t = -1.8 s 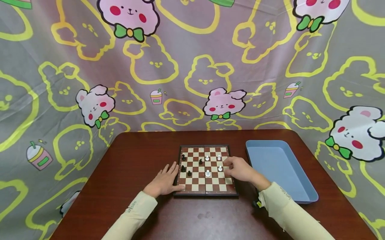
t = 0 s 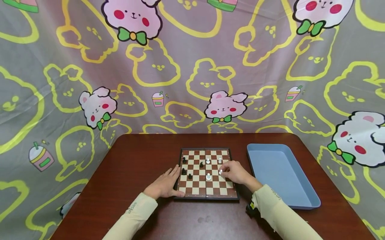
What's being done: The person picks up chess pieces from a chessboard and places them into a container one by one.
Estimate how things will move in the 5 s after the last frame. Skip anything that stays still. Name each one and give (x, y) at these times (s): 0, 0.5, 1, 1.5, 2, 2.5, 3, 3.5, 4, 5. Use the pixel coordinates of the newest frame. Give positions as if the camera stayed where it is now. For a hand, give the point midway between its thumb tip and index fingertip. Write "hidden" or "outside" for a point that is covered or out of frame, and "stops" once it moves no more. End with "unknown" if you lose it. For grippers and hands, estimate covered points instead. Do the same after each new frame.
white chess piece: (221, 171) (221, 171) (221, 165) (233, 157) (247, 152) (254, 150) (257, 152) (256, 155) (251, 159) (251, 159)
right hand: (220, 174) (219, 173) (220, 166) (232, 157) (246, 153) (253, 151) (256, 153) (255, 156) (256, 156) (236, 151)

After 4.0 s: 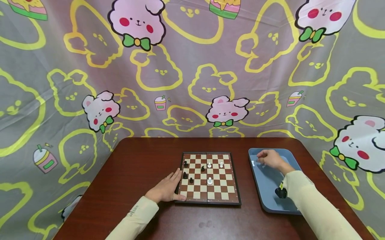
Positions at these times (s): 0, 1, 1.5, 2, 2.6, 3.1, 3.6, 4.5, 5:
right hand: (258, 160) (237, 155) (230, 158) (226, 160) (223, 163) (221, 165) (220, 166) (221, 163) (224, 160)

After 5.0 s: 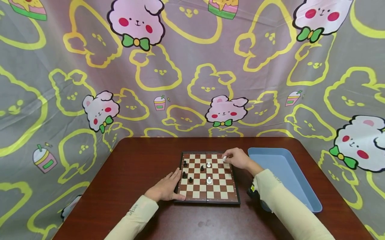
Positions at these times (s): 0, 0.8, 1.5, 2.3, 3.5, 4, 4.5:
white chess piece: (225, 159) (235, 155) (250, 153) (263, 157) (260, 162) stops
right hand: (223, 159) (234, 155) (250, 154) (261, 159) (260, 163) (258, 158) (241, 159)

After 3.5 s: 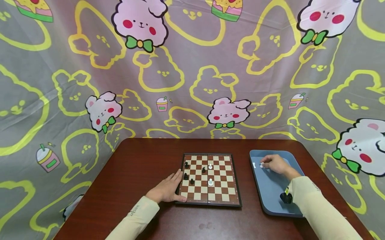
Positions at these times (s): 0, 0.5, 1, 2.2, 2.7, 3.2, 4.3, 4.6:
right hand: (262, 165) (260, 160) (243, 161) (214, 177) (210, 183) (209, 184) (209, 183) (211, 177)

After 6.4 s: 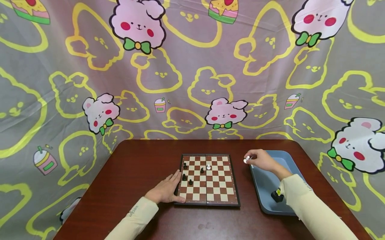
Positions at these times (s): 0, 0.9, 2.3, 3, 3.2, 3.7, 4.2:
tall white chess piece: (247, 159) (262, 162) (265, 166) stops
right hand: (245, 160) (260, 165) (264, 163) (246, 159) (240, 159) (226, 161) (217, 164)

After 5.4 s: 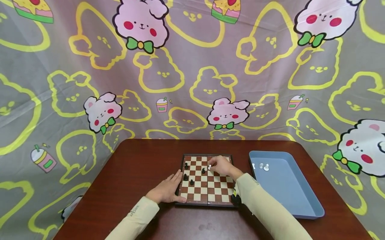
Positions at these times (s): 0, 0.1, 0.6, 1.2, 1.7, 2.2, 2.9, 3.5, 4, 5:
white chess piece: (209, 167) (210, 167) (210, 167) (212, 167) (218, 163) (226, 161) (241, 160) (252, 163) (259, 168) (254, 170)
right hand: (208, 167) (208, 168) (208, 169) (211, 168) (217, 164) (225, 162) (240, 161) (251, 164) (258, 170) (258, 168)

